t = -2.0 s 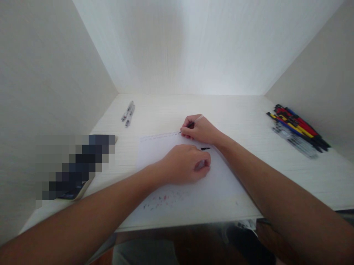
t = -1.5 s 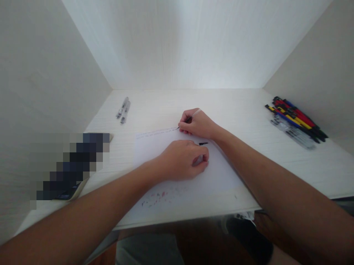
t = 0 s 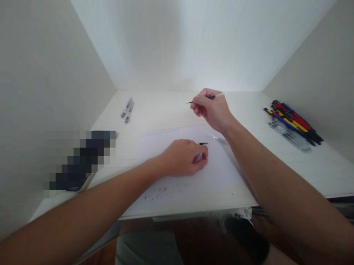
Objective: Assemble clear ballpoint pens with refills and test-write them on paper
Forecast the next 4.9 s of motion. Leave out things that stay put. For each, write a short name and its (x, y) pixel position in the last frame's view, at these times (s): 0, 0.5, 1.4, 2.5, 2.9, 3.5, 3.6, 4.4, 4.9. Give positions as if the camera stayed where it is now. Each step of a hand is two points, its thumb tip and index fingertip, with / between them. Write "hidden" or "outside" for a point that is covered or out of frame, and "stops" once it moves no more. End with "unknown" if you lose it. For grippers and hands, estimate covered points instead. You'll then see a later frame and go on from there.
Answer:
black ink refill: (206, 98) (220, 170) (207, 182) (240, 157) (241, 155) (238, 156) (239, 157) (252, 153) (253, 153)
clear pen front barrel with grip: (199, 157) hidden hidden hidden hidden hidden hidden hidden (204, 135)
left hand: (204, 161)/(203, 161) (202, 155)/(201, 158) (203, 154)/(200, 157) (208, 143)/(207, 144) (210, 148)/(210, 150) (213, 152)/(215, 146) (214, 154)/(215, 142) (193, 142)/(200, 137) (208, 136)/(202, 133)
right hand: (191, 99)/(197, 103) (203, 171)/(205, 175) (191, 189)/(190, 192) (229, 154)/(227, 153) (230, 151)/(228, 151) (224, 153)/(222, 151) (225, 153)/(224, 152) (241, 148)/(240, 148) (241, 148)/(239, 148)

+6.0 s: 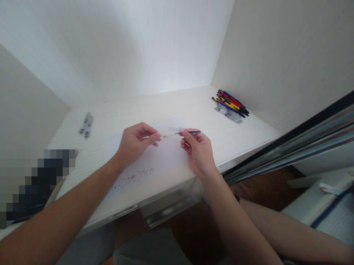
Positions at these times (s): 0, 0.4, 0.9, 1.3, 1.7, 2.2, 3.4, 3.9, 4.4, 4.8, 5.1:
black ink refill: (192, 132) (193, 132) (191, 133) (186, 134) (172, 128) (153, 120) (161, 129) (162, 129) (169, 128) (172, 126) (176, 124)
clear pen front barrel with grip: (165, 135) (165, 135) (166, 138) (169, 140) (168, 140) (156, 131) (161, 140) (161, 140) (163, 135) (162, 133) (165, 132)
left hand: (161, 136)/(158, 136) (162, 137)/(158, 137) (164, 140)/(160, 140) (166, 144)/(162, 142) (169, 146)/(169, 144) (163, 136)/(160, 132) (164, 148)/(166, 143) (164, 145)/(164, 142) (161, 137)/(163, 133) (163, 140)/(161, 135) (163, 141)/(163, 138)
right hand: (183, 130)/(186, 132) (183, 131)/(186, 133) (180, 132)/(183, 133) (177, 134)/(177, 137) (171, 142)/(169, 134) (175, 136)/(175, 132) (151, 115)/(153, 106) (156, 115)/(156, 112) (165, 123)/(170, 106) (166, 126)/(169, 118) (170, 123)/(175, 114)

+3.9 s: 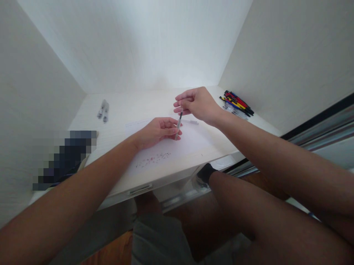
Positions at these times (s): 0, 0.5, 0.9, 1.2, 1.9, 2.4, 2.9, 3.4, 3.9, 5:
black ink refill: (180, 117) (185, 117) (189, 115) (192, 114) (189, 111) (187, 112) (186, 113) (186, 112) (185, 112) (181, 117)
clear pen front barrel with grip: (179, 127) (180, 123) (180, 120) (182, 121) (181, 119) (178, 119) (180, 120) (179, 121) stops
left hand: (182, 131)/(181, 129) (179, 124)/(179, 122) (181, 127)/(179, 123) (180, 129)/(179, 126) (182, 125)/(179, 124) (183, 125)/(180, 121) (181, 122)/(182, 129) (181, 124)/(181, 130) (180, 124)/(181, 129) (179, 123)/(179, 131)
right hand: (176, 104)/(176, 101) (183, 112)/(187, 98) (184, 115)/(186, 108) (187, 113)/(192, 105) (184, 111)/(187, 106) (179, 116)/(182, 113) (186, 103)/(187, 111) (187, 100)/(189, 107) (186, 101)/(190, 107) (180, 109)/(179, 101)

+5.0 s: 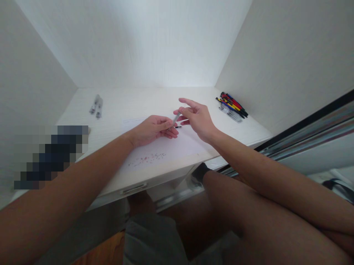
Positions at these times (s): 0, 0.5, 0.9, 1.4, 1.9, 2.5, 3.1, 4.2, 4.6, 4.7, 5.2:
black ink refill: (178, 116) (178, 115) (174, 113) (168, 109) (167, 109) (167, 110) (167, 110) (160, 109) (165, 113) (166, 113) (164, 111)
clear pen front barrel with grip: (174, 121) (176, 119) (170, 118) (162, 117) (163, 120) (163, 121) (164, 121) hidden hidden hidden hidden
black pen clicker plunger: (178, 127) (178, 127) (178, 127) (178, 127) (178, 128) (201, 119) hidden hidden hidden hidden (177, 126)
clear pen rear barrel with clip: hidden hidden hidden hidden hidden (189, 123) (189, 123) (173, 129) stops
left hand: (176, 122)/(175, 130) (177, 124)/(177, 129) (172, 117)/(172, 121) (165, 112)/(166, 120) (166, 113)/(170, 115) (165, 115)/(169, 115) (166, 116)/(170, 116) (167, 116)/(162, 118) (171, 132)/(166, 125) (171, 133)/(166, 126) (171, 128)/(164, 121)
right hand: (178, 108)/(176, 99) (177, 108)/(179, 97) (176, 108)/(176, 97) (182, 123)/(177, 120) (180, 127)/(174, 129) (199, 123)/(197, 120) (195, 120)/(190, 121) (183, 127)/(177, 128) stops

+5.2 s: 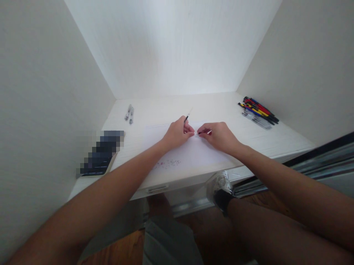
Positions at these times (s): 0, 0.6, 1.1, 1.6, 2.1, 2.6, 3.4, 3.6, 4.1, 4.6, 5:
black ink refill: (187, 118) (175, 115) (180, 116) (179, 115) (177, 114) (174, 113) (189, 123) (190, 124) (192, 128) (197, 126) (198, 122)
clear pen front barrel with grip: hidden (178, 122) (182, 124) (181, 123) (179, 122) (177, 120) (182, 126) (182, 127) (185, 130) (189, 126) (189, 122)
black pen clicker plunger: (200, 132) hidden hidden hidden (195, 140) (195, 139) (208, 131) (211, 130) (219, 125) stops
clear pen rear barrel with clip: (195, 135) (199, 134) (199, 138) (197, 136) (196, 135) (195, 132) (209, 122) (209, 122) (213, 125) (213, 125) (215, 123)
left hand: (193, 134)/(187, 128) (200, 126)/(181, 119) (201, 132)/(186, 124) (202, 129)/(184, 123) (200, 126)/(182, 121) (197, 121)/(181, 120) (189, 123)/(192, 126) (190, 124)/(193, 127) (192, 128)/(194, 131) (193, 127)/(192, 126) (187, 114)/(189, 122)
right hand: (202, 134)/(197, 135) (199, 124)/(201, 120) (195, 119)/(195, 116) (196, 120)/(196, 118) (197, 119)/(195, 121) (191, 134)/(191, 133) (208, 124)/(210, 125) (209, 124)/(210, 125) (207, 128)/(206, 126) (207, 127)/(205, 125) (207, 125)/(207, 123)

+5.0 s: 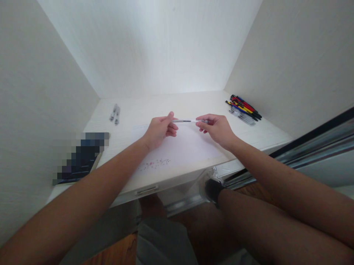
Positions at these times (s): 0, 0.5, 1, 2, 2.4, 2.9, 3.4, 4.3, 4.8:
black ink refill: (186, 121) (187, 119) (187, 122) (188, 126) (191, 121) (193, 124) (191, 124) (193, 125) (194, 126)
clear pen front barrel with grip: (177, 121) (178, 119) (178, 120) (179, 125) (182, 119) (184, 122) (181, 123) (184, 124) (185, 125)
black pen clicker plunger: (206, 121) (208, 121) (209, 122) (210, 125) hidden hidden hidden (215, 128) (214, 130)
clear pen rear barrel with clip: (202, 121) (204, 121) (202, 125) (204, 125) (206, 124) (208, 125) stops
left hand: (175, 112)/(177, 121) (173, 116)/(172, 119) (176, 115)/(171, 121) (176, 116)/(175, 129) (180, 116)/(180, 122) (177, 120)/(177, 130) (177, 117)/(171, 131) (179, 117)/(175, 130) (180, 121)/(179, 128)
right hand: (195, 123)/(195, 121) (197, 122)/(195, 121) (195, 123)/(195, 132) (197, 125)/(195, 128) (198, 121)/(198, 127) (202, 123)/(202, 128) (199, 128)/(196, 124) stops

